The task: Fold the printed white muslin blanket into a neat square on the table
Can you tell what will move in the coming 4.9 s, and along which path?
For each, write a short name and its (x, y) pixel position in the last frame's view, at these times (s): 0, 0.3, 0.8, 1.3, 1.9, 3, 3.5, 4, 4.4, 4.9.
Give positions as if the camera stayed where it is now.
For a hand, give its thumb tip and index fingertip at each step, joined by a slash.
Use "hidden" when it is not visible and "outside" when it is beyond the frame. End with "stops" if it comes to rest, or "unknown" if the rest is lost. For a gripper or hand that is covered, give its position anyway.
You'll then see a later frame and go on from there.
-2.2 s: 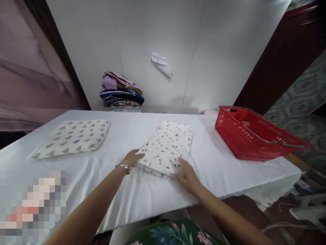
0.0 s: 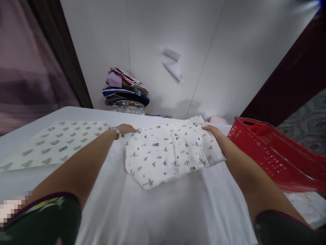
printed white muslin blanket: (172, 151) (169, 152) (170, 149) (167, 152) (165, 167) (172, 169) (170, 164) (172, 159) (172, 161) (167, 169)
left hand: (138, 131)/(134, 130) (139, 134)/(135, 137) (147, 152)/(144, 154) (138, 158)/(131, 156) (126, 178)/(114, 173) (125, 196)/(130, 186) (122, 194)/(122, 187) (121, 197)/(124, 187) (121, 197)/(122, 189) (117, 194)/(118, 191)
right hand: (203, 129)/(200, 127) (200, 144)/(204, 142) (201, 152)/(203, 155) (207, 160)/(207, 156) (198, 177)/(198, 164) (136, 167)/(137, 163) (127, 155)/(131, 155) (138, 145)/(137, 142) (138, 145)/(136, 143) (129, 156)/(134, 147)

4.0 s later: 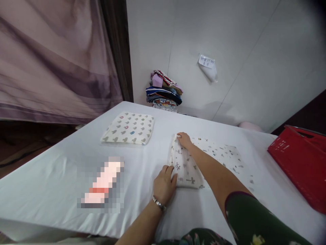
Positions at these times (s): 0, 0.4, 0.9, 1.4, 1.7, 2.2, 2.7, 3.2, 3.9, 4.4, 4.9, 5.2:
printed white muslin blanket: (209, 155) (209, 157) (207, 162) stops
left hand: (174, 175)/(175, 168) (174, 175)/(173, 169) (171, 172)/(170, 171) (170, 169)/(168, 165) (174, 165)/(168, 160) (185, 169)/(179, 157) (185, 169)/(179, 158) (185, 169)/(180, 158) (185, 168)/(180, 157) (197, 186)/(196, 170) (173, 179)/(179, 169) (172, 162)/(168, 157)
right hand: (178, 138)/(177, 135) (179, 137)/(176, 136) (174, 145)/(176, 139) (186, 154)/(187, 146) (197, 154)/(196, 145) (209, 153)/(208, 148) (201, 144)/(203, 138) (190, 143)/(190, 136) (229, 172)/(226, 163) (247, 198)/(243, 183) (253, 200)/(247, 186) (249, 186)/(244, 174)

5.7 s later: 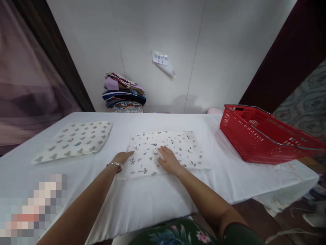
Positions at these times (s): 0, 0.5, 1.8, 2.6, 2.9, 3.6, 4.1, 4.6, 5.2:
printed white muslin blanket: hidden hidden (170, 151) (170, 151) (185, 150) (185, 150) (183, 149) (160, 153) (157, 153)
right hand: (159, 161)/(158, 150) (154, 161)/(154, 152) (142, 144)/(141, 143) (163, 139)/(158, 132) (197, 147)/(193, 143) (198, 149)/(201, 144) (192, 148)/(195, 143) (182, 149)/(183, 144) (180, 139)/(179, 136)

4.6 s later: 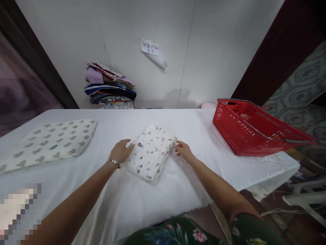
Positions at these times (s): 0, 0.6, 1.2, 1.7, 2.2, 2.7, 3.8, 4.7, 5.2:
left hand: (135, 146)/(133, 143) (149, 179)/(152, 170) (156, 182)/(155, 169) (157, 177)/(153, 174) (168, 155)/(163, 150) (167, 153)/(161, 150) (161, 149)/(161, 145) (160, 150)/(161, 147) (163, 153)/(165, 151)
right hand: (175, 147)/(175, 141) (173, 137)/(171, 133) (172, 138)/(173, 140) (172, 137)/(175, 135) (174, 146)/(174, 145) (171, 147)/(172, 147) (167, 150)/(169, 151) (172, 145)/(173, 145) (173, 144)/(174, 144)

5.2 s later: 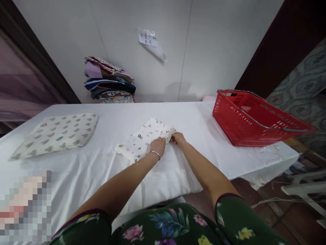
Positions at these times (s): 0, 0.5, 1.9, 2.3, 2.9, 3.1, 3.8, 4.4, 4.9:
printed white muslin blanket: (146, 140) (146, 141) (150, 146) (149, 147) (146, 150) stops
left hand: (161, 144)/(163, 142) (161, 155)/(164, 143) (115, 148)/(115, 140) (115, 143)/(118, 140) (116, 144)/(119, 140) stops
right hand: (171, 136)/(171, 135) (172, 127)/(172, 131) (166, 139)/(171, 138) unknown

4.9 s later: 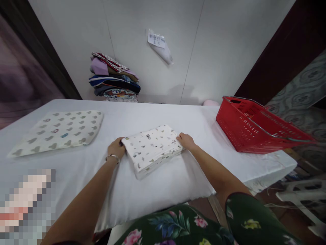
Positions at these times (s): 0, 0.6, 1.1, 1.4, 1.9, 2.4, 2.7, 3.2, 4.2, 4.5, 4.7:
printed white muslin blanket: (153, 149) (152, 149) (152, 149) (152, 149) (152, 149) (152, 149) (152, 149) (155, 149) (155, 138) stops
left hand: (125, 144)/(125, 138) (124, 144)/(126, 139) (137, 141)/(133, 133) (146, 150)/(140, 142) (146, 152)/(141, 142) (155, 161)/(152, 148) (154, 162)/(151, 150) (135, 149)/(130, 148) (138, 143)/(129, 139) (137, 144)/(129, 139) (134, 143)/(127, 140)
right hand: (178, 137)/(180, 138) (164, 144)/(165, 136) (166, 144)/(166, 137) (162, 142)/(164, 133) unknown

